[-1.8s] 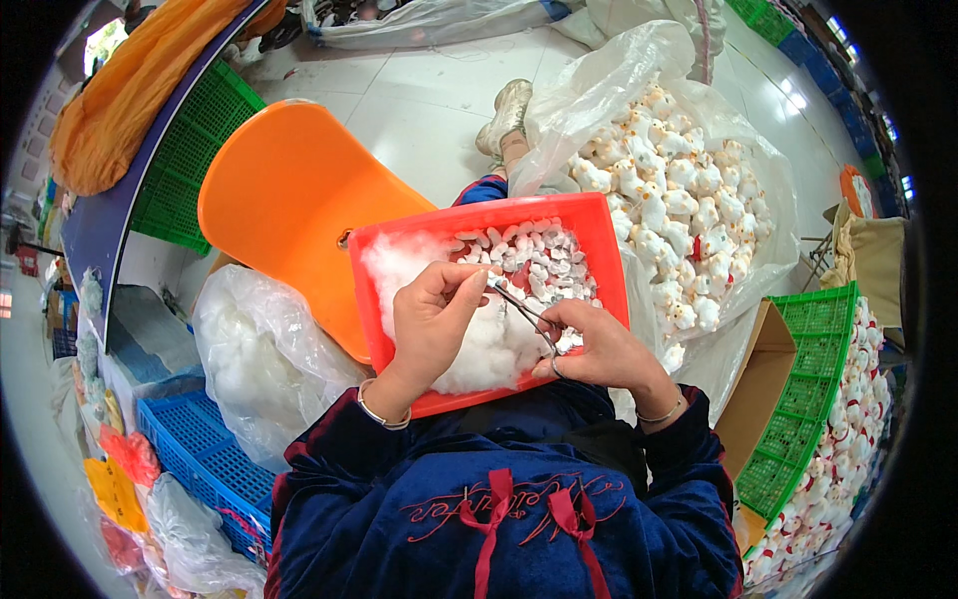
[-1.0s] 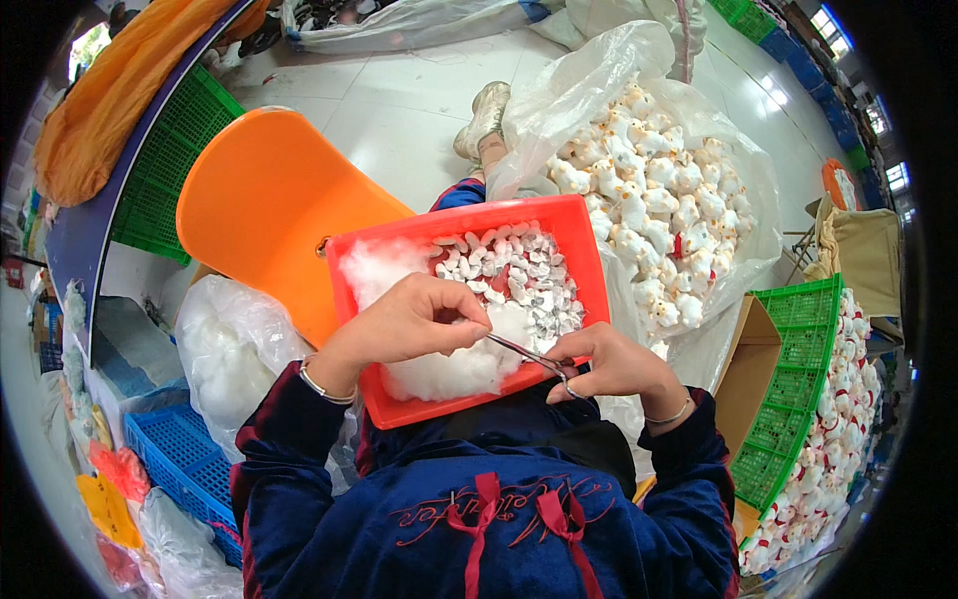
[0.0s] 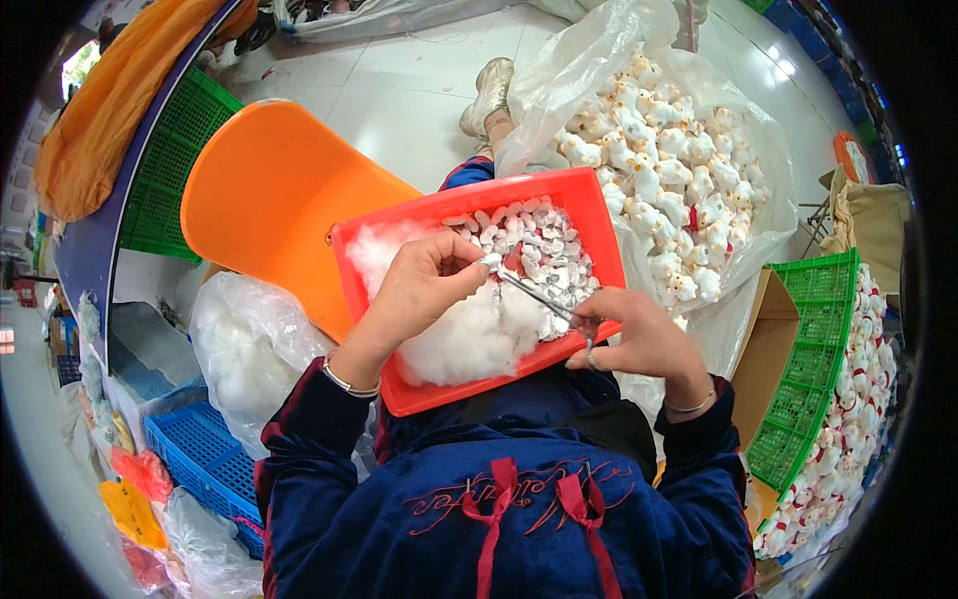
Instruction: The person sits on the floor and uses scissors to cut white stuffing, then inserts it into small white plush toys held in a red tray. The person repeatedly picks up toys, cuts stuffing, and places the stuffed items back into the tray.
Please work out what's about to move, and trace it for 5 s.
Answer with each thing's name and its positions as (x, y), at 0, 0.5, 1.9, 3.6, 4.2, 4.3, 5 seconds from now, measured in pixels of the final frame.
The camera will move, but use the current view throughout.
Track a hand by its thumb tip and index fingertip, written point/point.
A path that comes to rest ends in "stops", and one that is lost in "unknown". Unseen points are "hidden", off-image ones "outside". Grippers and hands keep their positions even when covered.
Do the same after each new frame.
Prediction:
metal scissor-like forceps: (549, 305) (524, 300) (580, 295) (539, 258) (545, 274) (558, 272) (545, 289)
small white fabric toy part: (491, 262) (494, 240) (504, 312) (466, 237) (456, 244) (457, 245) (475, 264)
tuft of white stuffing: hidden hidden (527, 300) (496, 217) (499, 230) (498, 230) (506, 257)
left hand: (487, 273)/(486, 267) (491, 255)/(492, 243) (499, 317)/(507, 310) (461, 240)/(468, 228) (466, 250)/(472, 245) (465, 249)/(473, 244) (485, 266)/(489, 265)
right hand: (571, 357)/(579, 328) (518, 354)/(526, 340) (627, 322)/(615, 281) (585, 303)/(582, 271) (586, 324)/(581, 269) (590, 328)/(588, 263) (576, 320)/(567, 281)

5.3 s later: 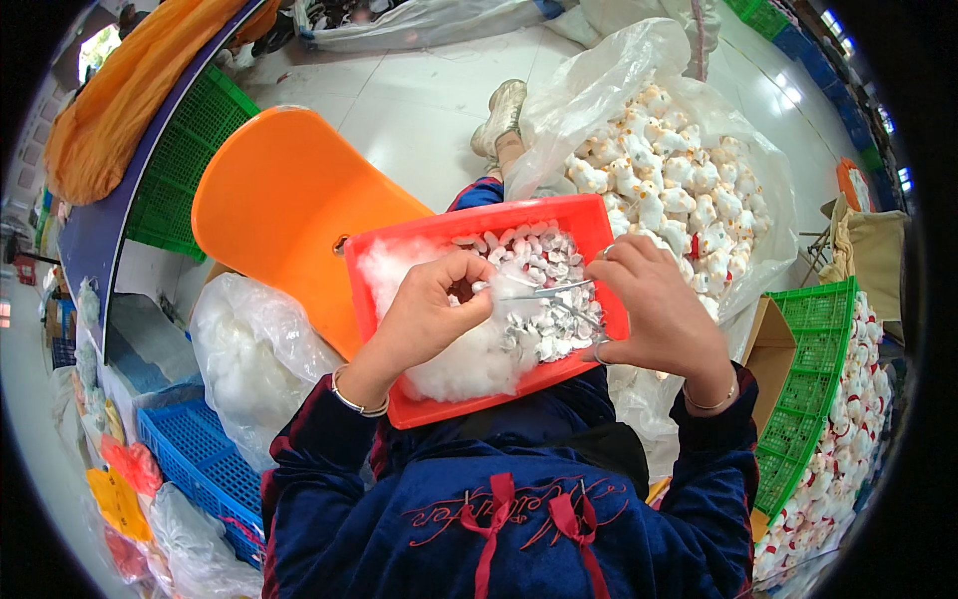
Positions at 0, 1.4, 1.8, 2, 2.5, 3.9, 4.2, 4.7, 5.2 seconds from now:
metal scissor-like forceps: (554, 297) (554, 293) (553, 279) (536, 290) (547, 297) (505, 299) (542, 297) (545, 300) (549, 300)
small white fabric toy part: (481, 288) (474, 266) (474, 282) (473, 279) (487, 286) (507, 307) (459, 287) (470, 276) (461, 277)
tuft of white stuffing: (507, 291) (495, 277) (499, 290) (498, 290) (509, 299) (522, 305) (474, 281) (487, 282) (477, 287)
left hand: (485, 291)/(491, 282) (480, 279)/(483, 276) (482, 286)/(488, 274) (480, 288)/(487, 268) (484, 285)/(490, 279) (505, 304)/(511, 300) (464, 297)/(472, 290) (468, 286)/(477, 275) (471, 290)/(475, 280)
right hand: (594, 342)/(589, 278) (588, 332)/(579, 292) (590, 330)/(586, 274) (585, 333)/(579, 286) (584, 328)/(575, 289) (562, 326)/(554, 297) (588, 331)/(583, 299) (584, 334)/(577, 300) (590, 336)/(585, 281)

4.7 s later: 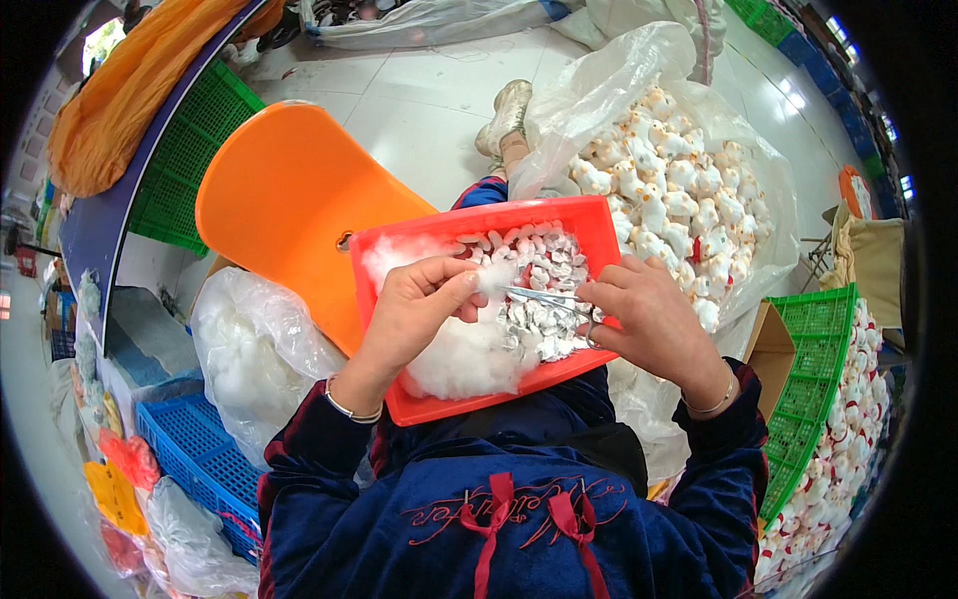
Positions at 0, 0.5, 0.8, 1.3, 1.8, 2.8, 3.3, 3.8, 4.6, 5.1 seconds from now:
metal scissor-like forceps: (549, 299) (554, 300) (538, 290) (543, 298) (546, 289) (542, 303) (538, 289) (500, 315) (517, 264) (527, 281)
small white fabric toy part: (476, 274) (467, 275) (472, 281) (490, 285) (478, 269) (490, 292) (472, 277) (474, 238) (463, 248) (459, 245)
tuft of white stuffing: (493, 280) (483, 286) (492, 288) (502, 291) (490, 275) (498, 296) (482, 282) (477, 243) (471, 243) (467, 242)
left hand: (474, 284)/(482, 273) (477, 288)/(481, 278) (483, 294)/(486, 274) (486, 288)/(492, 279) (476, 273)/(479, 270) (485, 292)/(488, 288) (473, 284)/(480, 272) (463, 259)/(463, 243) (462, 255)/(464, 244) (456, 254)/(463, 245)
right hand: (588, 334)/(581, 301) (594, 336)/(590, 281) (589, 333)/(581, 287) (582, 333)/(572, 299) (588, 325)/(581, 288) (582, 338)/(571, 300) (578, 333)/(573, 293) (492, 368)/(505, 364) (532, 319)/(545, 272) (538, 338)/(549, 292)

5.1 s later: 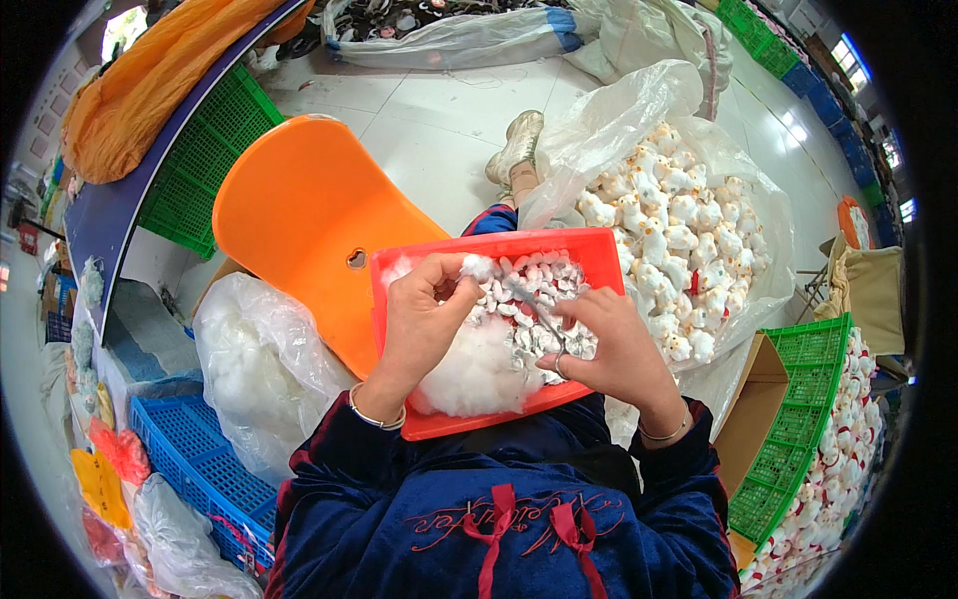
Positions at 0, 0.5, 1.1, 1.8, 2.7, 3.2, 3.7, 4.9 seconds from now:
metal scissor-like forceps: (536, 307) (522, 306) (513, 308) (515, 310) (530, 311) (575, 304) (572, 306) (538, 322)
small white fabric toy part: (473, 270) (474, 270) (481, 272) (479, 272) (477, 289) hidden hidden hidden
left hand: (469, 278)/(477, 270) (472, 281)/(480, 271) (479, 283)/(487, 275) (483, 290)/(491, 280) (472, 285)/(485, 281) (479, 291)/(486, 290) (486, 313)/(476, 322) (475, 280)/(491, 286)
right hand: (544, 361)/(556, 318) (539, 367)/(547, 322) (521, 368)/(533, 335) (528, 370)/(537, 342) (567, 354)/(566, 317) (598, 348)/(596, 308) (603, 335)/(605, 311) (564, 367)/(569, 330)

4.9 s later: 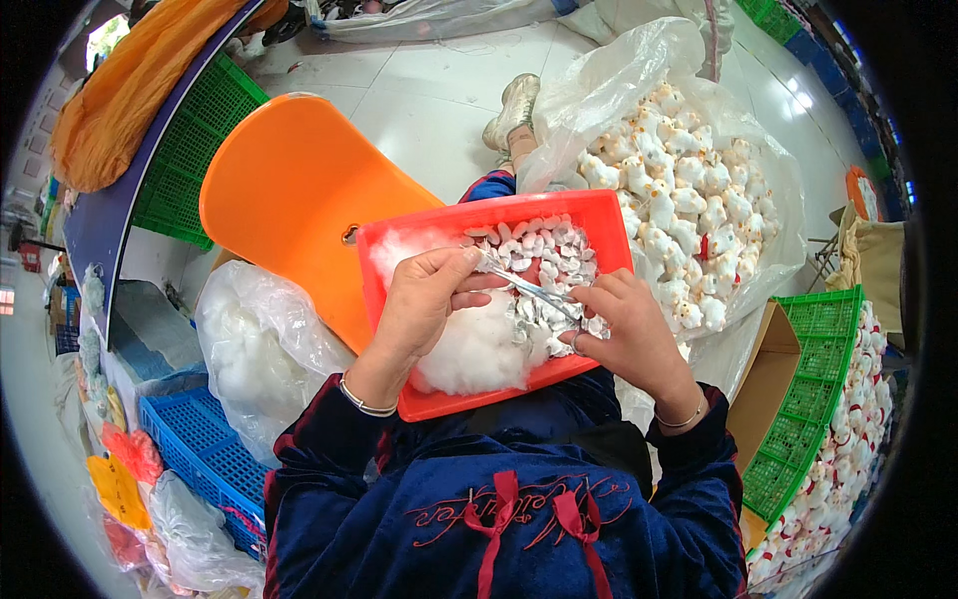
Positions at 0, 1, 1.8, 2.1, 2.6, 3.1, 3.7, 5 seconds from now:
metal scissor-like forceps: (539, 292) (533, 294) (528, 305) (526, 307) (552, 338) (570, 331) (580, 319) (557, 299)
small white fabric toy part: (485, 262) (488, 264) (483, 269) (484, 278) (513, 320) (522, 309) hidden hidden
left hand: (469, 250)/(487, 256) (472, 250)/(484, 251) (473, 260)/(474, 264) (479, 278)/(479, 277) (514, 319)/(517, 314) (453, 297)/(451, 292) (469, 274)/(471, 278) (487, 258)/(501, 255)
right hand: (569, 339)/(572, 300) (555, 344)/(559, 312) (545, 364)/(553, 326) (547, 369)/(550, 329) (570, 379)/(567, 351) (595, 382)/(601, 357) (608, 366)/(614, 341) (587, 348)/(590, 316)

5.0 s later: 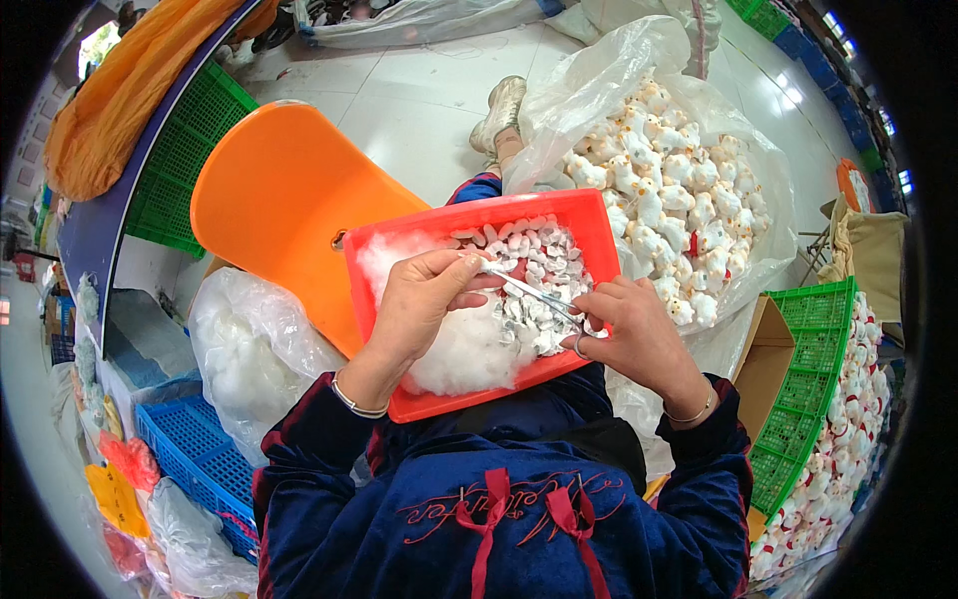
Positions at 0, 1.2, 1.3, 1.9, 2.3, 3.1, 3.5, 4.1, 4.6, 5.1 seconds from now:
metal scissor-like forceps: (543, 298) (529, 307) (529, 311) (521, 308) (542, 328) (552, 340) (578, 323) (558, 316) (561, 300) (491, 329)
small white fabric toy part: (488, 267) (487, 274) (486, 276) (478, 269) (508, 310) (493, 310) (520, 293) (503, 263) (469, 262) (458, 319)
left hand: (473, 259)/(487, 256) (476, 269)/(480, 268) (474, 267)/(475, 262) (473, 277)/(470, 265) (499, 303)/(511, 295) (489, 319)/(497, 312) (485, 300)/(498, 262) (499, 267)/(499, 270) (479, 274)/(480, 266) (456, 325)/(455, 320)
right hand: (574, 346)/(577, 315) (545, 376)/(551, 331) (544, 376)/(549, 333) (536, 370)/(541, 333) (558, 373)/(561, 343) (574, 387)/(582, 360) (602, 374)/(617, 351) (574, 373)/(586, 357) (586, 357)/(587, 303) (529, 348)/(521, 314)

